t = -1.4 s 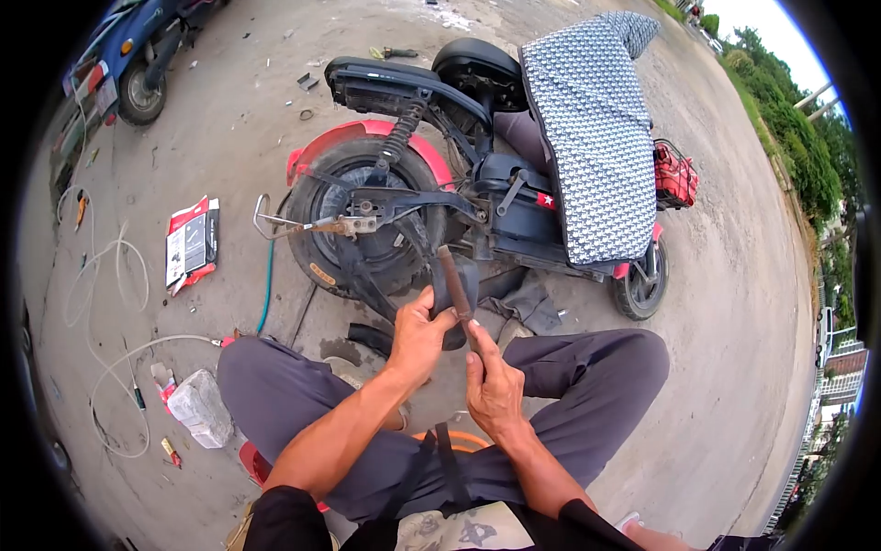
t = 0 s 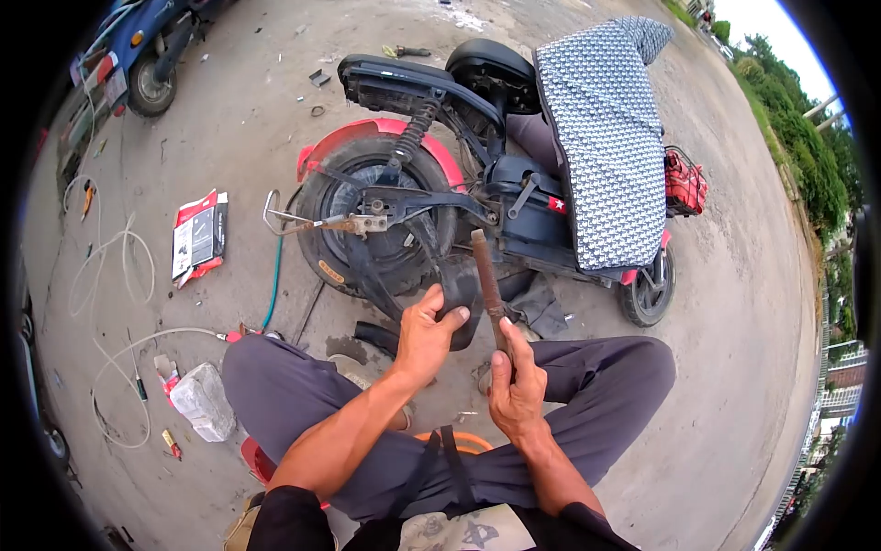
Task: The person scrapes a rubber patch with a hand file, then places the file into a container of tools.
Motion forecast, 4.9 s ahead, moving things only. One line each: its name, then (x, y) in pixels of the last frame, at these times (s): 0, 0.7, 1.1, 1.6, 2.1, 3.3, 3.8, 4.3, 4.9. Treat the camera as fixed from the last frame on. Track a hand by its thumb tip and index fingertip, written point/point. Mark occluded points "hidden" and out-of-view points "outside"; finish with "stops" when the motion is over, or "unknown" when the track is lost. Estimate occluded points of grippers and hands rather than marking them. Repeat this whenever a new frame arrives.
rusty metal hand file: (490, 289) (473, 264) (471, 270) (471, 273) (491, 305) (464, 285) (222, 456) outside (299, 550)
black rubber inner tube: (457, 292) (455, 297) (455, 294) (457, 296) (460, 295) (463, 311) (463, 311) (463, 311) hidden
left hand: (466, 310)/(470, 305) (461, 318)/(467, 287) (463, 317)/(471, 297) (463, 318)/(466, 300) (463, 319)/(467, 295) (476, 327)/(484, 316) (242, 481)/(239, 467) outside (323, 526)/(307, 525)
right hand: (494, 354)/(503, 320) (489, 325)/(496, 290) (482, 327)/(492, 291) (485, 327)/(490, 292) (497, 363)/(504, 331) (476, 351)/(484, 321) (480, 334)/(478, 305) (471, 343)/(459, 314) (518, 374)/(531, 346)

